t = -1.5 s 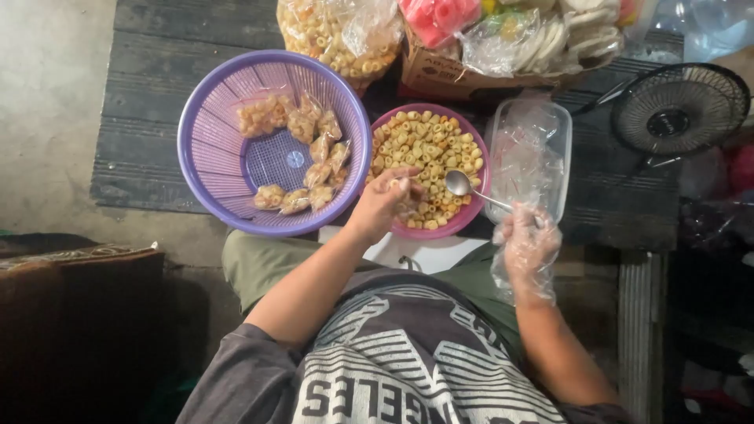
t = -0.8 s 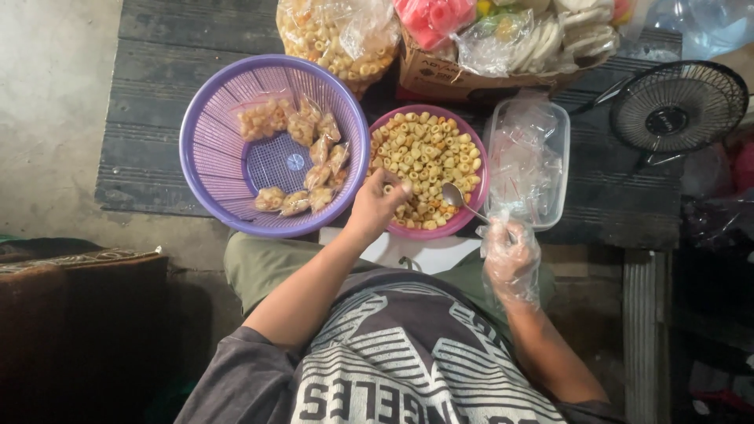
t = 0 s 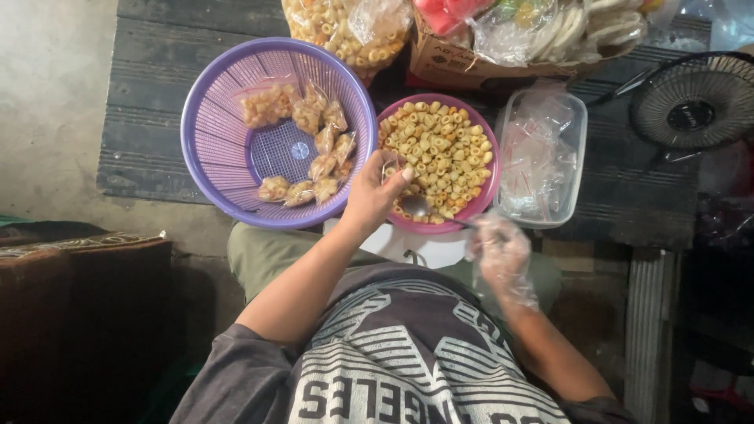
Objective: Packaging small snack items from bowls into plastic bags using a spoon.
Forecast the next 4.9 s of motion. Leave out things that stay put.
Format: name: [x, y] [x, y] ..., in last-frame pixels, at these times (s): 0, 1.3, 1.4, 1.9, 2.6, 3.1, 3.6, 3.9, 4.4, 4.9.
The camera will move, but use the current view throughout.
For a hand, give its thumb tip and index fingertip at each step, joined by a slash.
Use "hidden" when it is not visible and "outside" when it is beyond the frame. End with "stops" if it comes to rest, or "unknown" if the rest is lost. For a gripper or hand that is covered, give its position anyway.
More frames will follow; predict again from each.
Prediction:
metal spoon: [443, 217] [448, 201] [451, 199] [468, 207] [479, 203] [481, 201] [489, 199] [491, 199] [489, 187] [467, 195]
small clear plastic snack bag: [392, 174] [388, 184] [391, 187] [417, 196] [403, 183] [411, 190] [423, 190] [428, 190] [423, 189] [411, 188]
left hand: [416, 172]/[406, 161] [406, 180]/[400, 166] [415, 192]/[400, 177] [439, 212]/[419, 186] [408, 170]/[411, 167] [427, 206]/[416, 183] [438, 205]/[425, 179] [447, 208]/[430, 178] [450, 200]/[445, 177] [408, 172]/[419, 150]
right hand: [475, 224]/[471, 224] [482, 205]/[482, 204] [491, 204]/[492, 206] [533, 207]/[523, 208] [505, 213]/[497, 219] [526, 211]/[512, 211] [531, 207]/[527, 209] [533, 209]/[526, 211] [526, 200]/[516, 196] [504, 211]/[488, 217]

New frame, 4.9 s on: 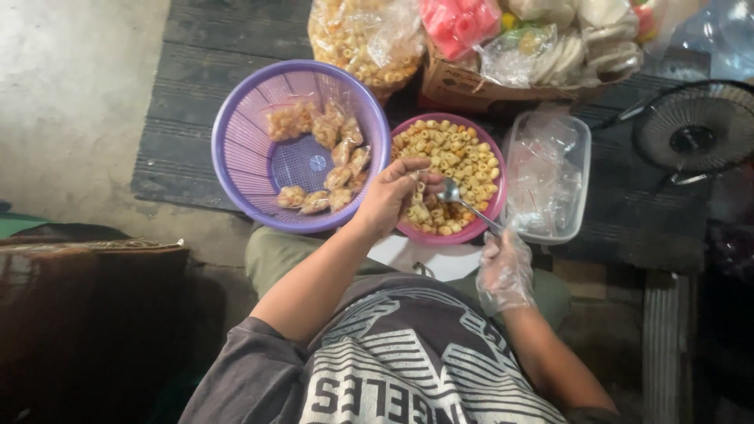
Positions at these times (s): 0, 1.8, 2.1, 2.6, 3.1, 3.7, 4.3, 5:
metal spoon: [472, 210] [451, 195] [460, 203] [469, 201] [473, 200] [483, 192] stops
small clear plastic snack bag: [418, 198] [414, 198] [294, 133] [302, 130] [304, 129] [303, 124] [307, 115] [307, 115]
left hand: [416, 182]/[427, 163] [404, 200]/[393, 194] [294, 145]/[299, 144] [298, 137]/[297, 138] [298, 142]/[307, 139] [305, 143]/[309, 135] [313, 128]/[291, 113] [403, 211]/[403, 193]
right hand: [508, 226]/[493, 231] [424, 230]/[433, 201] [495, 222]/[481, 228] [523, 231]/[509, 239] [533, 238]/[524, 235] [541, 241]/[527, 243] [554, 203]/[564, 192] [561, 182]/[562, 185]

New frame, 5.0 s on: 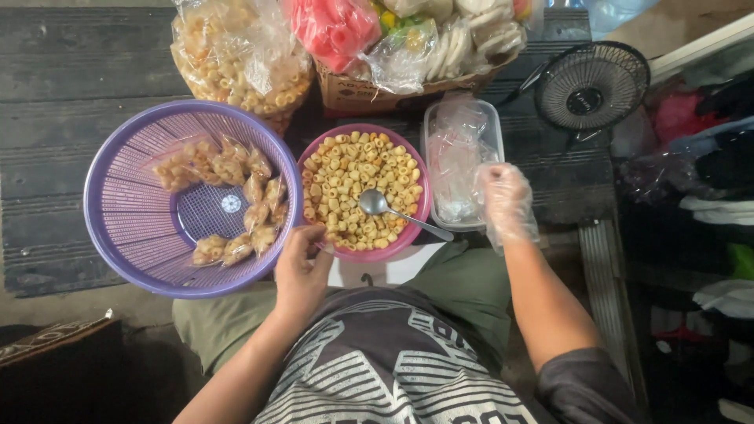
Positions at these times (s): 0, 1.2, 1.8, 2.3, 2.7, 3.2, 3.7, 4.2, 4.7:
small clear plastic snack bag: hidden [459, 160] [474, 155] [467, 186] [457, 194] [433, 182] [406, 210] [385, 234] [380, 256]
left hand: [331, 247]/[326, 230] [346, 253]/[344, 238] [371, 246]/[370, 230] [451, 215]/[441, 179] [436, 228]/[436, 226] [418, 192]/[416, 186] [421, 267]/[388, 196] [397, 253]/[380, 207] [388, 272]/[386, 234]
right hand: [481, 170]/[483, 172] [454, 160]/[456, 154] [494, 149]/[491, 158] [506, 159]/[511, 161] [492, 173]/[498, 171] [491, 194]/[498, 186] [428, 198]/[420, 193] [420, 223]/[413, 212] [380, 268]/[363, 252]

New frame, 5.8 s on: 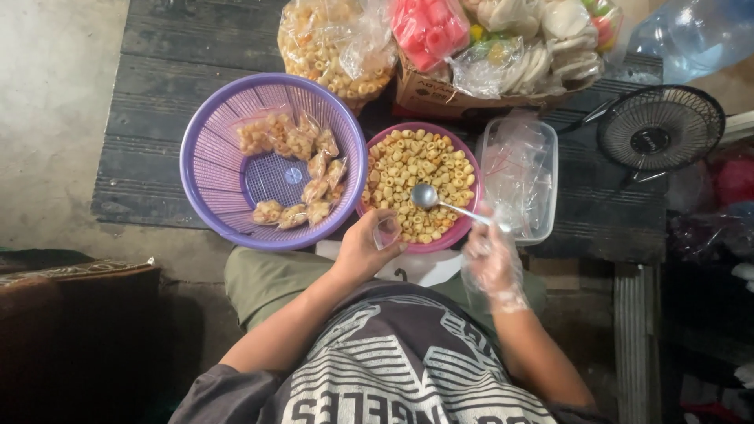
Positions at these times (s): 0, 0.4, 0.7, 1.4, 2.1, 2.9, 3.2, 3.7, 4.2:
metal spoon: [457, 210] [457, 231] [454, 231] [450, 222] [478, 214] [509, 210] [497, 231] [477, 216] [471, 218]
small clear plastic snack bag: [386, 231] [372, 226] [372, 230] [378, 227] [415, 208] [407, 204] [391, 225] [393, 234] [395, 231]
left hand: [406, 248]/[394, 214] [399, 239]/[384, 206] [398, 242]/[384, 210] [398, 238]/[384, 209] [418, 220]/[415, 192] [426, 217]/[407, 183] [415, 238]/[396, 205] [414, 247]/[397, 215] [409, 240]/[398, 208]
right hand: [495, 217]/[484, 204] [509, 227]/[496, 232] [496, 229]/[489, 236] [480, 224]/[472, 222] [531, 208]/[512, 213] [529, 214]/[518, 223] [513, 231]/[503, 242] [498, 217]/[497, 222] [506, 226]/[494, 223]

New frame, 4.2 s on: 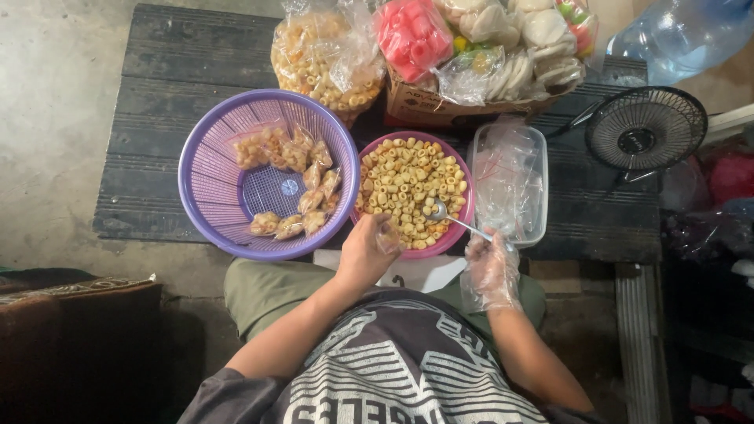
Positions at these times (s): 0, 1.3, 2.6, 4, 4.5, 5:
metal spoon: [464, 225] [476, 226] [469, 212] [467, 215] [452, 221] [480, 200]
small clear plastic snack bag: [388, 239] [388, 211] [378, 224] [410, 211] [420, 211] [386, 224]
left hand: [402, 248]/[389, 217] [413, 216]/[397, 196] [401, 229]/[381, 202] [405, 217]/[404, 202] [427, 224]/[424, 192] [404, 234]/[390, 204]
right hand: [497, 231]/[486, 229] [507, 218]/[495, 229] [496, 215]/[488, 217] [506, 216]/[494, 217] [476, 234]/[478, 239] [498, 209]/[489, 215]

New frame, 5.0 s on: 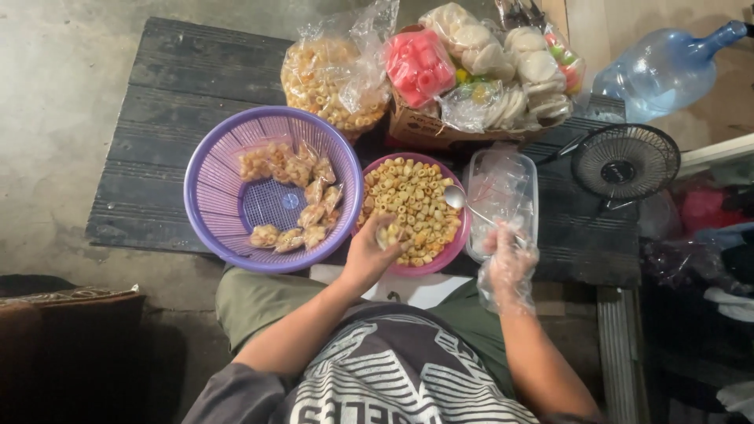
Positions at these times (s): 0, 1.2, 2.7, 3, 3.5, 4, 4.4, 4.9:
metal spoon: [479, 216] [457, 221] [492, 221] [467, 249] [446, 246] [453, 249] [474, 234] [454, 247]
small clear plastic snack bag: [389, 234] [400, 225] [405, 216] [392, 225] [406, 241] [408, 242] [393, 227] [385, 232]
left hand: [407, 245]/[393, 216] [401, 234]/[397, 210] [425, 230]/[407, 193] [412, 243]/[400, 206] [421, 249]/[418, 219] [422, 251]/[416, 220] [408, 238]/[396, 210] [407, 236]/[389, 210]
right hand: [497, 224]/[488, 230] [499, 226]/[487, 223] [516, 215]/[513, 220] [490, 242]/[482, 255] [437, 250]/[447, 248] [470, 251]/[474, 251] [509, 226]/[501, 234] [486, 237]/[477, 244]

